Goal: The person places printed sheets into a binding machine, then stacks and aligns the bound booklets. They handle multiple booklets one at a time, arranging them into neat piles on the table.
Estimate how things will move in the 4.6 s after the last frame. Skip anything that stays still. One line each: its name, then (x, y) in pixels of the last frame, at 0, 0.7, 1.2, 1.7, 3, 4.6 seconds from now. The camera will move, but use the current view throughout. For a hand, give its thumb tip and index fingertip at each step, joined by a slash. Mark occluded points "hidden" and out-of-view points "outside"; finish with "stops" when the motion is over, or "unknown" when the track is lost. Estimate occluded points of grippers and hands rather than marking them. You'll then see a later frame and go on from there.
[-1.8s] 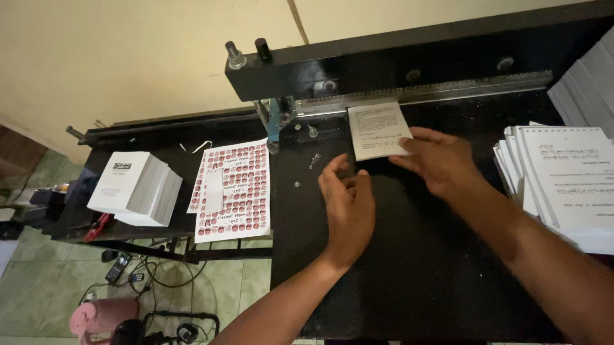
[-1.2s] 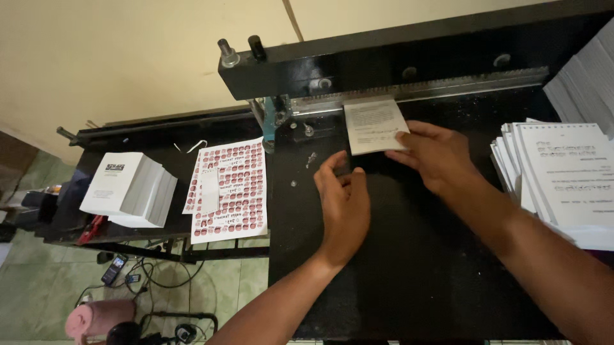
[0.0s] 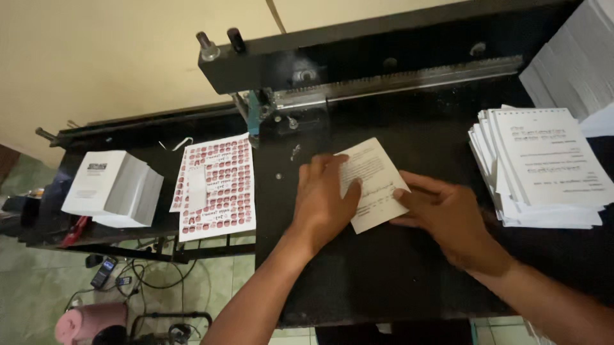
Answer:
small bundle of printed sheets: (372, 184) (368, 184) (383, 140) (357, 124) (357, 121) outside
left hand: (359, 187)/(347, 167) (355, 195)/(345, 176) (355, 180)/(335, 156) (363, 187)/(336, 162) (390, 221)/(346, 161) (393, 240)/(362, 179)
right hand: (391, 196)/(400, 177) (384, 193)/(387, 176) (403, 152)/(414, 135) (373, 132)/(386, 121) (371, 126)/(382, 116) (604, 200)/outside

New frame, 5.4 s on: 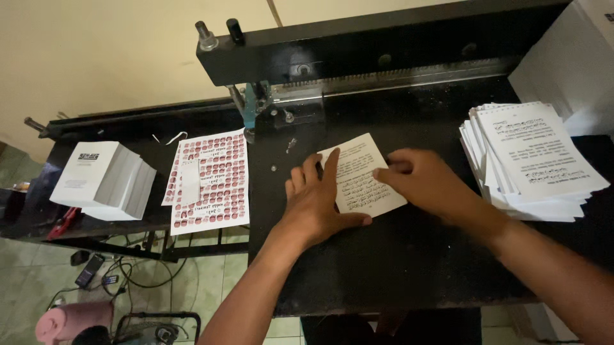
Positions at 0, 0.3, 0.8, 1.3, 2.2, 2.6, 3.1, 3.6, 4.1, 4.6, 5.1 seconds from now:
second small bundle of printed sheets: (363, 177) (357, 166) (371, 158) (372, 147) (351, 115) (350, 109) (350, 111) (352, 113) (374, 167) (575, 105) (539, 148)
left hand: (369, 229)/(336, 157) (370, 213)/(323, 141) (366, 174)/(352, 154) (366, 179)/(349, 159) (339, 163)/(317, 145) (341, 170)/(328, 147) (340, 173)/(330, 151) (341, 167)/(326, 149) (356, 174)/(316, 151) (387, 192)/(369, 160) (424, 195)/(417, 178)
right hand: (367, 178)/(384, 164) (373, 178)/(370, 170) (375, 179)/(374, 159) (382, 176)/(383, 159) (372, 130)/(380, 116) (369, 123)/(378, 108) (369, 125)/(378, 110) (373, 128)/(380, 114) (406, 188)/(415, 162) (595, 165)/(599, 139) (557, 149)/(562, 161)

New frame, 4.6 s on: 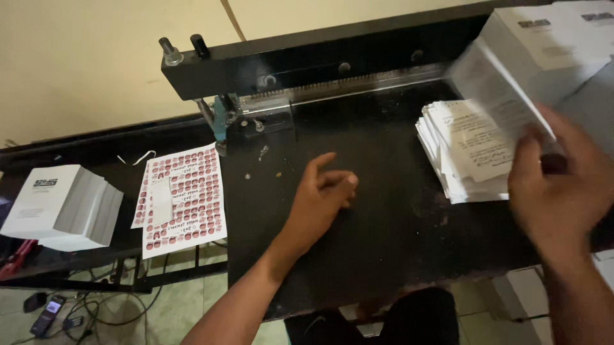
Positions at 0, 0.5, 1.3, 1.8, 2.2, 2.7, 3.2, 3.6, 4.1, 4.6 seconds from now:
second small bundle of printed sheets: (499, 96) (480, 137) hidden hidden hidden hidden hidden hidden hidden hidden
thick stack of punched pages: (468, 155) (468, 155) (458, 145) (395, 148) (376, 150) (376, 149) (369, 154) (368, 154) (378, 149) (390, 162)
left hand: (354, 183)/(336, 158) (387, 186)/(381, 172) (432, 165)/(418, 156) (395, 178)/(354, 123) (382, 186)/(309, 122) (391, 195)/(332, 132) (375, 192)/(336, 140) (374, 192)/(336, 138) (378, 183)/(333, 127) (379, 198)/(349, 153)
right hand: (520, 144)/(520, 122) (493, 136)/(499, 147) (456, 144)/(478, 148) (395, 182)/(390, 135) (379, 182)/(393, 111) (381, 188)/(392, 120) (357, 211)/(346, 130) (358, 203)/(344, 124) (414, 174)/(403, 121) (410, 189)/(415, 118)

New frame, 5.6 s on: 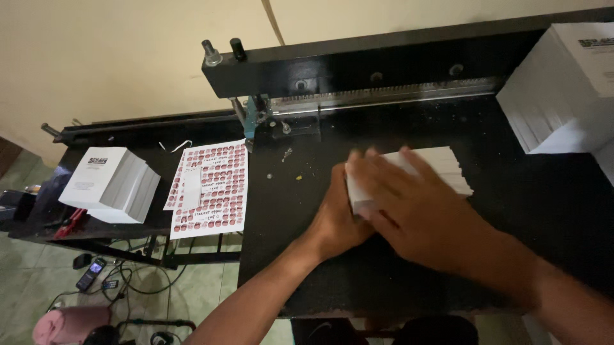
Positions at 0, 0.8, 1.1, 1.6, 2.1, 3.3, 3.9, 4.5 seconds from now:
thick stack of punched pages: (407, 180) (404, 174) (404, 187) (397, 187) (392, 191) (400, 186) (401, 187) (394, 188)
left hand: (385, 216)/(364, 175) (394, 211)/(357, 149) (398, 221)/(373, 172) (395, 222)/(371, 176) (392, 224)/(372, 177) (382, 219)/(360, 174) (383, 224)/(359, 173) (384, 225)/(359, 181)
right hand: (374, 219)/(350, 174) (406, 208)/(406, 160) (406, 219)/(410, 153) (381, 245)/(379, 158) (382, 240)/(366, 159) (406, 220)/(422, 130) (395, 223)/(384, 163) (387, 226)/(372, 154)

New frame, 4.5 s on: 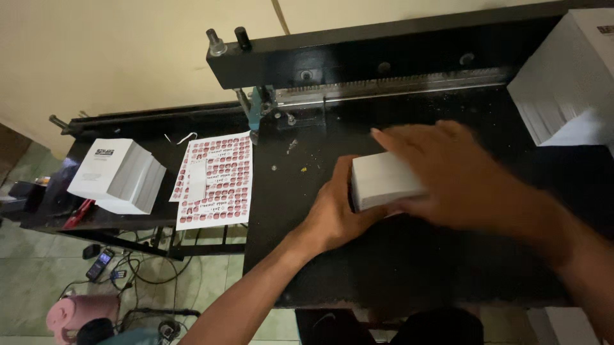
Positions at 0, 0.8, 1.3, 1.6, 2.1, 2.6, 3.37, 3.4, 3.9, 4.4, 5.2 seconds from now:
thick stack of punched pages: (403, 179) (426, 171) (414, 189) (427, 185) (432, 189) (433, 190) outside outside outside stops
left hand: (392, 216)/(367, 172) (368, 181)/(364, 194) (380, 186)/(375, 168) (394, 207)/(379, 168) (395, 223)/(384, 171) (398, 221)/(388, 170) (583, 150)/(542, 135) (582, 150)/(543, 135) (565, 172)/(574, 179) (556, 158)/(569, 172) outside/(554, 156)
right hand: (394, 218)/(380, 145) (463, 215)/(475, 162) (447, 231)/(435, 218) (452, 221)/(461, 156) (437, 232)/(437, 182) (450, 225)/(452, 175) outside outside outside outside outside/(612, 242)

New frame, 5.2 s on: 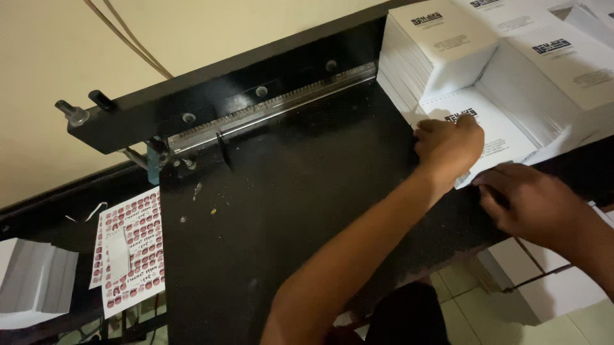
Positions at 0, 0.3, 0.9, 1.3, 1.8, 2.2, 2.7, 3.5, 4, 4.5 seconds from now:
thick stack of punched pages: (477, 134) (478, 136) (426, 147) hidden hidden hidden hidden hidden hidden hidden
white booklet with black logo cover: (4, 259) (4, 259) (4, 259) (4, 259) (4, 259) (4, 259) (2, 275) stops
left hand: (460, 124)/(419, 131) (455, 130)/(427, 132) (317, 187)/(320, 174) (18, 324)/(12, 321) outside outside outside outside outside outside
right hand: (486, 201)/(478, 189) (490, 200)/(482, 191) (395, 256)/(379, 238) (301, 273)/(260, 271) (310, 275)/(282, 264) (317, 266)/(292, 260) (315, 259)/(312, 265) (325, 269)/(303, 261) (338, 261)/(310, 257) (324, 262)/(297, 258)

